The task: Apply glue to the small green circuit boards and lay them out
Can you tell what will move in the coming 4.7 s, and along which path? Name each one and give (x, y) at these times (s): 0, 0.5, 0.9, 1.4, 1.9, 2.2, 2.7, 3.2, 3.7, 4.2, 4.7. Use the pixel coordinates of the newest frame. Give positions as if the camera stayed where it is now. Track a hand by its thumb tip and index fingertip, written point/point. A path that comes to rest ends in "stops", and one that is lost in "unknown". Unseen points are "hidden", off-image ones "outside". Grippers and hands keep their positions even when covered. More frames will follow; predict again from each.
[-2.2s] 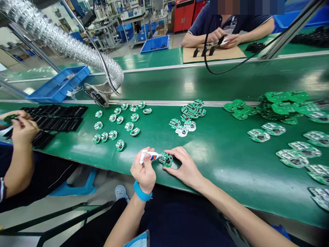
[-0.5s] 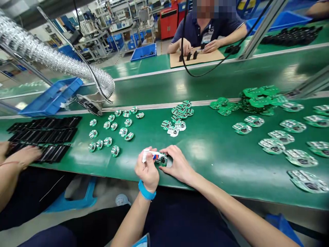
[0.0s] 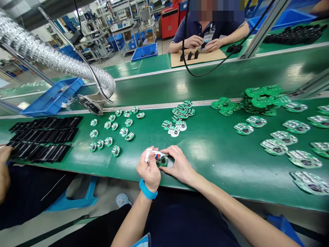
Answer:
white glue tube: (154, 156) (140, 162) (85, 189) (89, 185) (112, 175) (130, 168) (144, 154) (148, 155) (145, 154) (146, 160) (143, 159)
small green circuit board: (162, 160) (161, 159) (136, 149) (132, 150) stops
small green circuit board: (167, 125) (167, 125) (167, 125) (167, 125) (162, 128) (157, 154) (157, 157) stops
left hand: (152, 153)/(151, 149) (134, 163)/(135, 156) (72, 192)/(80, 184) (77, 185)/(84, 180) (103, 174)/(107, 167) (122, 166)/(126, 161) (142, 152)/(143, 148) (148, 153)/(148, 148) (145, 152)/(145, 147) (145, 159)/(145, 154) (141, 157)/(141, 152)
right hand: (160, 167)/(160, 155) (160, 165)/(160, 154) (136, 156)/(136, 146) (137, 155)/(141, 136) (161, 133)/(160, 123) (156, 161)/(154, 146) (156, 164)/(158, 154) stops

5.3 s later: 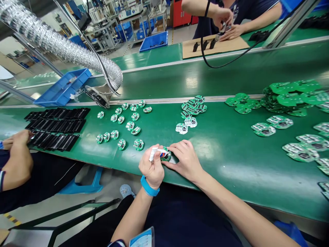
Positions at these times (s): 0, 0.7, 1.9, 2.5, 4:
white glue tube: (158, 153) (161, 153) (72, 198) (128, 167) (158, 156)
small green circuit board: (166, 154) (166, 155) (102, 154) (102, 154) hidden
small green circuit board: (181, 128) (181, 128) (181, 128) (179, 133) (171, 161)
left hand: (156, 152)/(156, 146) (161, 152)/(162, 146) (53, 204)/(68, 196) (120, 164)/(125, 158) (157, 155)/(156, 149)
right hand: (162, 159)/(165, 151) (163, 158)/(165, 151) (110, 161)/(110, 144) (177, 137)/(176, 131) (169, 164)/(171, 157)

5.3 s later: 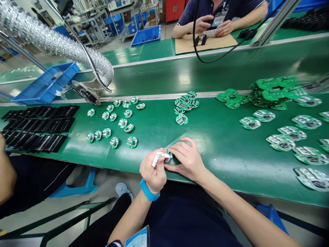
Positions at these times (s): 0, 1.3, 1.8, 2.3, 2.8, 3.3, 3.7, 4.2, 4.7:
white glue tube: (161, 158) (107, 169) (126, 161) (140, 165) (153, 157) (158, 148) (157, 145) (162, 146) (159, 146)
small green circuit board: (168, 156) (136, 116) stops
small green circuit board: (181, 119) (181, 119) (180, 118) (179, 142) (178, 145) (174, 147) stops
left hand: (161, 157)/(161, 151) (100, 168)/(103, 164) (119, 160)/(121, 156) (135, 162)/(136, 157) (149, 152)/(150, 148) (155, 144)/(154, 140) (155, 142)/(156, 138) (163, 145)/(163, 139) (159, 144)/(158, 139)
right hand: (165, 159)/(166, 153) (134, 121)/(138, 111) (178, 123)/(179, 115) (177, 153)/(175, 135) (178, 156)/(175, 139) (173, 156)/(173, 142) (171, 156)/(172, 145) stops

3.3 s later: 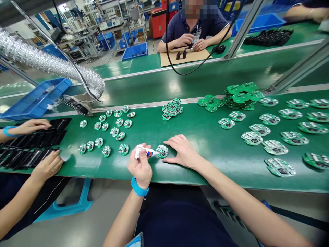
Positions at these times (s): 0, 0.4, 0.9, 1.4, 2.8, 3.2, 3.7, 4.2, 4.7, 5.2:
white glue tube: (146, 152) (146, 150) (151, 150) (147, 151) (157, 151) (154, 150) (118, 168) (105, 171) (122, 169) (144, 167)
small green circuit board: (162, 151) (162, 153) (161, 155) (162, 153) (164, 153) (163, 153) (140, 135) (132, 130) stops
left hand: (142, 149)/(143, 145) (144, 147)/(145, 143) (151, 149)/(151, 144) (147, 149)/(147, 144) (156, 151)/(155, 146) (153, 149)/(152, 145) (112, 167)/(114, 163) (98, 169)/(101, 168) (116, 167)/(118, 164) (141, 164)/(142, 159)
right hand: (163, 160)/(163, 146) (161, 160)/(161, 149) (161, 161)/(160, 150) (161, 160)/(161, 150) (162, 159)/(161, 148) (163, 159)/(162, 149) (141, 140)/(140, 132) (147, 116)/(150, 108) (170, 135)/(168, 127) (178, 158)/(178, 142)

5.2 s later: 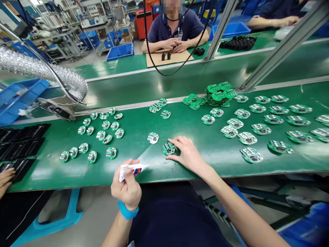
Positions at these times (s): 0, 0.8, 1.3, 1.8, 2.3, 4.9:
white glue tube: (132, 169) (151, 157) (147, 156) (154, 156) (149, 155) hidden
small green circuit board: (169, 148) (164, 158) (164, 159) (164, 159) (164, 159) outside
left hand: (128, 167)/(129, 162) (149, 157)/(149, 151) (147, 155)/(147, 150) (153, 156)/(152, 150) (149, 154)/(149, 149) unknown
right hand: (167, 157)/(166, 141) (165, 165)/(158, 151) (165, 166)/(158, 151) (165, 166)/(158, 151) (164, 167)/(158, 152) (317, 149)/outside

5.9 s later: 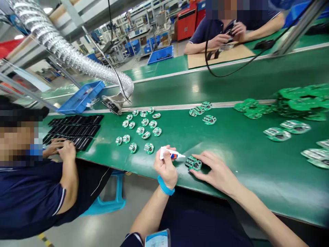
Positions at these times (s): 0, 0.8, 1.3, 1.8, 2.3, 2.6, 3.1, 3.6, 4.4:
white glue tube: (171, 154) (184, 157) (183, 156) (182, 160) (182, 158) (194, 160) (189, 157) (177, 152) (177, 153)
small green circuit board: (193, 163) (195, 165) (195, 163) (196, 162) (196, 162) (198, 162) (195, 163) (240, 151) hidden
left hand: (163, 150)/(167, 147) (184, 156)/(183, 151) (183, 154)/(182, 149) (182, 158)/(181, 152) (180, 157)/(180, 151) (193, 159)/(193, 153) (188, 155)/(187, 150) (177, 148)/(174, 146) (175, 148)/(173, 148)
right hand: (189, 167)/(188, 157) (189, 174)/(192, 159) (191, 172)/(193, 157) (193, 172)/(194, 156) (192, 171)/(195, 155) (193, 170)/(194, 155) (192, 171)/(194, 155) (227, 158)/(238, 145) (250, 148)/(260, 133)

